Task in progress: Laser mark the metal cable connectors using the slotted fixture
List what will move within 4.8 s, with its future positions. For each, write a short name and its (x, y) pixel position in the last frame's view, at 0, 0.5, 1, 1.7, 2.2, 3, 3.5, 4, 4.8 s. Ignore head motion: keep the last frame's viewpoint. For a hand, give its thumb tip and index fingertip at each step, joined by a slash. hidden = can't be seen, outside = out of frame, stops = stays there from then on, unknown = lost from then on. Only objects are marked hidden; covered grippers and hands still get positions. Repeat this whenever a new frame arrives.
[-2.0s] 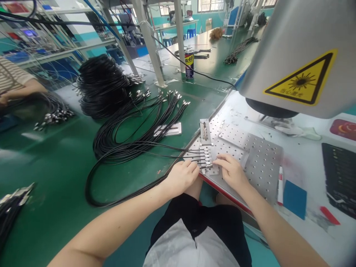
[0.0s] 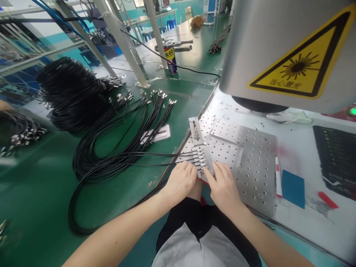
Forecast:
small bunch of black cables with metal connectors: (120, 156) (123, 155) (121, 156) (115, 157) (114, 157) (113, 156) (120, 154) (115, 154) (109, 157)
left hand: (192, 171)/(192, 177) (193, 172)/(192, 178) (194, 171)/(194, 177) (191, 168)/(191, 171) (192, 168)/(192, 171) (188, 160)/(188, 163) (189, 160)/(190, 164) (191, 160)/(191, 162) (192, 159)/(193, 159)
right hand: (215, 177)/(204, 168) (214, 178)/(204, 169) (215, 178)/(204, 169) (216, 176)/(204, 164) (214, 175)/(204, 164) (211, 164)/(202, 156) (208, 162)/(202, 157) (210, 165)/(201, 155) (222, 169)/(206, 157)

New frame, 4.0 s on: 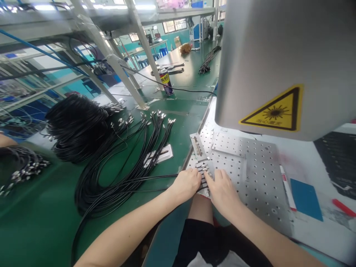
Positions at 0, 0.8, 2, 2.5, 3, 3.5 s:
slotted metal fixture with hinged lid: (204, 173) (204, 173) (209, 173) (208, 176) (211, 170) (228, 161)
small bunch of black cables with metal connectors: (120, 183) (118, 183) (118, 187) (123, 186) (127, 187) (147, 194)
left hand: (196, 178)/(196, 181) (198, 177)/(198, 177) (214, 191)/(209, 171) (199, 180)/(199, 173) (196, 164)/(203, 163) (212, 162)/(212, 163)
right hand: (217, 182)/(206, 171) (229, 184)/(211, 173) (197, 131)/(192, 126) (227, 189)/(215, 188) (217, 187)/(221, 186) (242, 168)/(243, 169)

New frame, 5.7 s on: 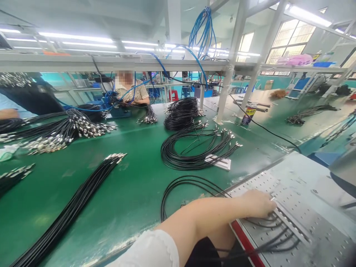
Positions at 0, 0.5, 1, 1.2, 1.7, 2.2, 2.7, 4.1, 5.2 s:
slotted metal fixture with hinged lid: (289, 221) (291, 222) (289, 220) (291, 223) (282, 215) (289, 219) (291, 224) stops
white marker pen with red end: hidden hidden outside outside (320, 227) outside outside outside hidden
left hand: (269, 213)/(268, 211) (269, 213)/(269, 211) (269, 209)/(267, 211) (268, 210)/(267, 212) (268, 210)/(267, 212) (268, 209)/(266, 212) (267, 209)/(267, 212) (254, 185)/(253, 177) (248, 181)/(245, 182)

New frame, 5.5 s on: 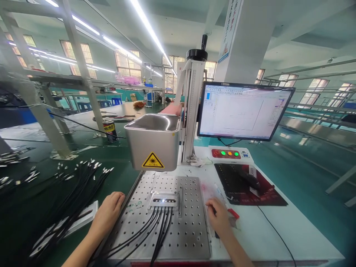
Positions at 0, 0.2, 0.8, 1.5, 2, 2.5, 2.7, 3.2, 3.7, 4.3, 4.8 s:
slotted metal fixture with hinged lid: (164, 200) (164, 200) (164, 200) (164, 200) (164, 199) (163, 195) (162, 193) (158, 205) (162, 201) stops
small bunch of black cables with metal connectors: (132, 240) (132, 240) (132, 240) (132, 240) outside outside outside outside outside outside (146, 244)
blue rectangular card: hidden hidden hidden hidden (209, 206) (209, 217) stops
left hand: (125, 196)/(125, 200) (125, 196)/(125, 201) (127, 197)/(126, 203) (127, 196)/(127, 199) (179, 220)/(177, 209) (170, 199)/(175, 189) (153, 188)/(155, 181) (143, 208)/(145, 205) (148, 208)/(148, 211) (149, 208)/(150, 209) (126, 206)/(126, 201)
right hand: (212, 208)/(207, 208) (211, 207)/(207, 208) (212, 208)/(207, 208) (207, 206)/(204, 201) (179, 204)/(173, 190) (172, 196)/(171, 178) (169, 194)/(167, 182) (168, 214)/(168, 211) (172, 206)/(172, 205) (173, 205)/(173, 203) (221, 202)/(217, 199)

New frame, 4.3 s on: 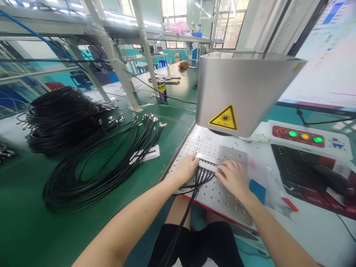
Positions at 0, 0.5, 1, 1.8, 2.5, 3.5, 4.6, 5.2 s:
slotted metal fixture with hinged lid: (207, 162) (209, 163) (209, 163) (209, 163) (209, 163) (209, 163) (203, 165) (130, 200)
small bunch of black cables with metal connectors: (186, 205) (217, 204) (217, 204) (217, 204) (217, 204) (217, 204) (66, 249) hidden
left hand: (195, 164)/(196, 165) (179, 157)/(178, 153) (177, 156)/(177, 154) (178, 156)/(177, 155) (178, 156)/(177, 155) (177, 158)/(177, 157) (194, 162)/(192, 160) (123, 225)/(132, 212)
right hand: (219, 170)/(218, 168) (281, 190)/(275, 184) (281, 191)/(274, 187) (281, 191)/(273, 187) (280, 191)/(273, 187) (260, 200)/(255, 190) (211, 176)/(210, 160) (139, 215)/(134, 209)

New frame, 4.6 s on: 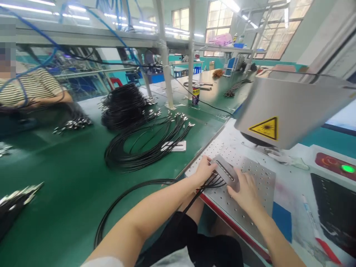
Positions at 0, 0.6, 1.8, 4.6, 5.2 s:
slotted metal fixture with hinged lid: (225, 171) (160, 178) (163, 178) (166, 176) (174, 178)
small bunch of black cables with metal connectors: (139, 186) (62, 185) (73, 185) hidden hidden
left hand: (216, 165)/(215, 163) (152, 195)/(160, 189) (146, 177)/(146, 174) (112, 184)/(120, 176) (170, 153)/(169, 152)
right hand: (231, 184)/(232, 169) (165, 192)/(162, 186) (166, 176)/(165, 157) (167, 192)/(172, 179) (182, 191)/(180, 182)

